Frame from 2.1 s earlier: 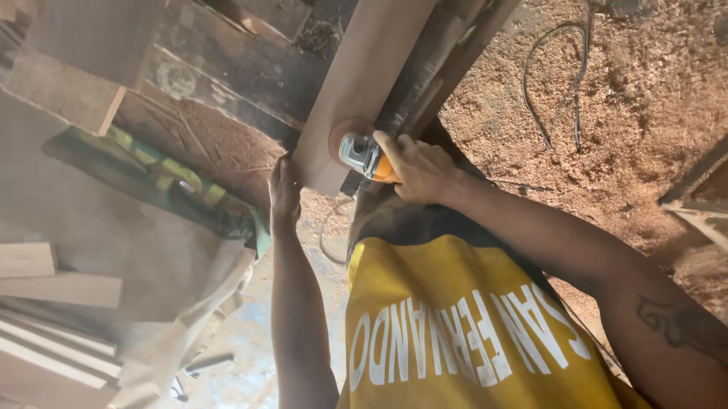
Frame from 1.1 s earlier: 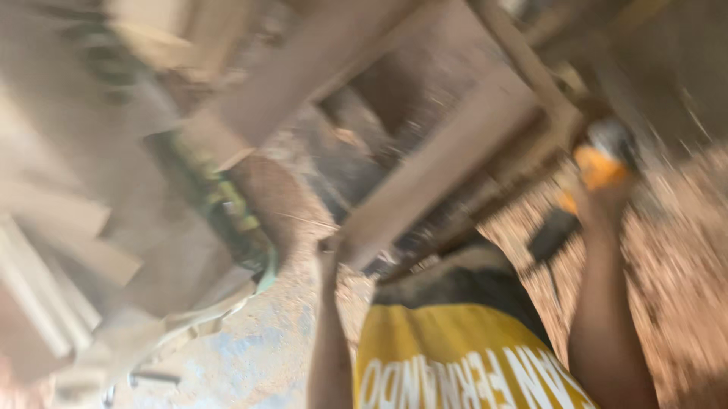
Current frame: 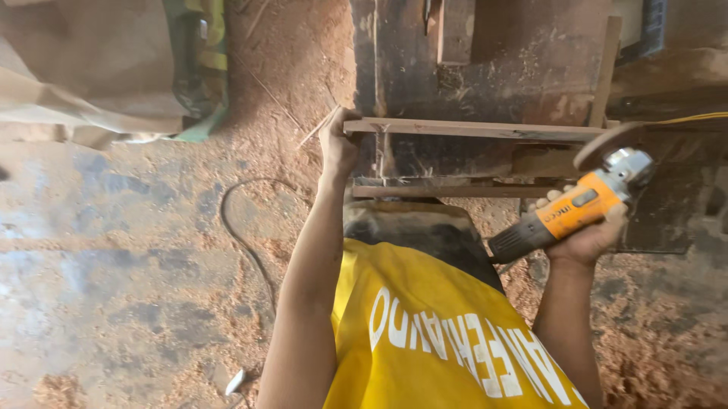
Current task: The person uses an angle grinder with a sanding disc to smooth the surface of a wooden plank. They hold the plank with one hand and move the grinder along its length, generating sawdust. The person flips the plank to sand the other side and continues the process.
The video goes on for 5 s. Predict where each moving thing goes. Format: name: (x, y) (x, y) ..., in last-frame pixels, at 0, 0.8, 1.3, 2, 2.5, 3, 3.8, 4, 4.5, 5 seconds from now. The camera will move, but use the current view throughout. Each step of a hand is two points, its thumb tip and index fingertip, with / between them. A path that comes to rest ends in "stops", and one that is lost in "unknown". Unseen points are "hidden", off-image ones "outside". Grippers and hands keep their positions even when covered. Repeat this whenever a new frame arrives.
orange and black angle grinder: (574, 209) (525, 183) (487, 176) (420, 155) (547, 165) (658, 164) (499, 135) (445, 125) (426, 125) (678, 146)
long wooden plank: (483, 131) (492, 88) (487, 87) (499, 94) (498, 99) (501, 112) (521, 76) (511, 73) (507, 76) (502, 87)
left hand: (367, 125)/(362, 116) (369, 116)/(361, 109) (369, 98)/(360, 88) (361, 106)/(368, 88) (369, 103)/(370, 97) (368, 113)/(371, 110) (377, 83)/(375, 78) (376, 77)/(373, 70) (366, 85)/(363, 82) (363, 96)/(362, 90)
right hand: (628, 212)/(575, 194) (567, 175)/(529, 167) (500, 159)/(486, 142) (408, 150)/(407, 153) (559, 132)/(537, 139) (696, 129)/(654, 138) (500, 105)/(485, 109) (439, 100)/(431, 108) (404, 117)/(407, 115) outside/(686, 113)

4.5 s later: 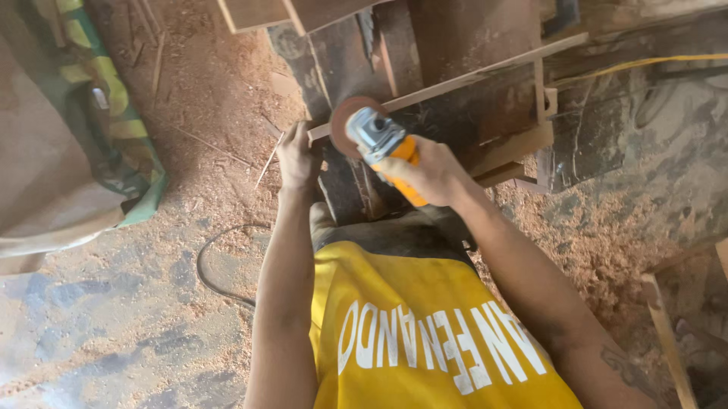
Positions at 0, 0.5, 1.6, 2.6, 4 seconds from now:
orange and black angle grinder: (400, 165) (608, 105) (394, 197) (583, 118) (388, 155)
long wooden plank: (449, 85) (446, 94) (426, 105) (433, 106) (439, 64)
left hand: (316, 128)/(313, 126) (317, 140)/(316, 136) (307, 137)/(313, 120) (307, 138)/(316, 127) (308, 120)/(299, 115)
right hand: (380, 166)/(377, 158) (641, 65)/(605, 74) (385, 186)/(376, 184) (603, 80)/(574, 95) (373, 150)/(368, 139)

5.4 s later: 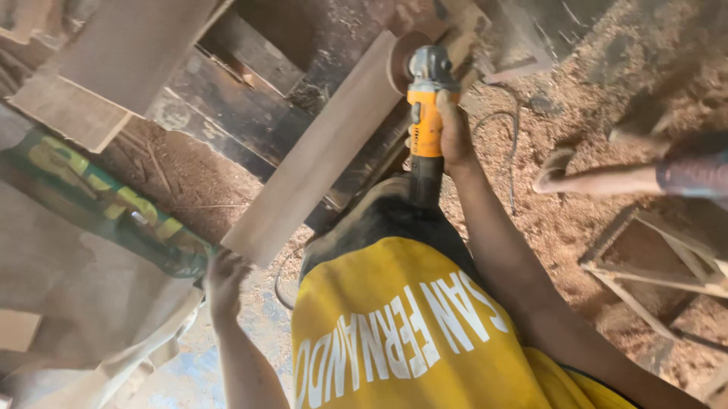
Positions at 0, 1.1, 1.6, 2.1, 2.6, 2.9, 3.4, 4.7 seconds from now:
orange and black angle grinder: (428, 123) (464, 133) (469, 130) (455, 129) (352, 151) (291, 194) (283, 198) (416, 14)
long wooden plank: (321, 150) (337, 133) (323, 89) (319, 89) (314, 58) (305, 63) (298, 69) (338, 28)
left hand: (247, 265)/(231, 247) (259, 208)/(248, 209) (256, 179)/(247, 192) (258, 177)/(246, 184) (247, 172)/(242, 163) (245, 165)/(239, 158) (250, 172)/(235, 162) (266, 164)/(263, 153)
right hand: (448, 91)/(416, 101) (482, 105)/(453, 109) (493, 102)/(460, 105) (468, 107)/(442, 99) (335, 136)/(329, 136) (270, 193)/(276, 190) (269, 203)/(276, 197) outside

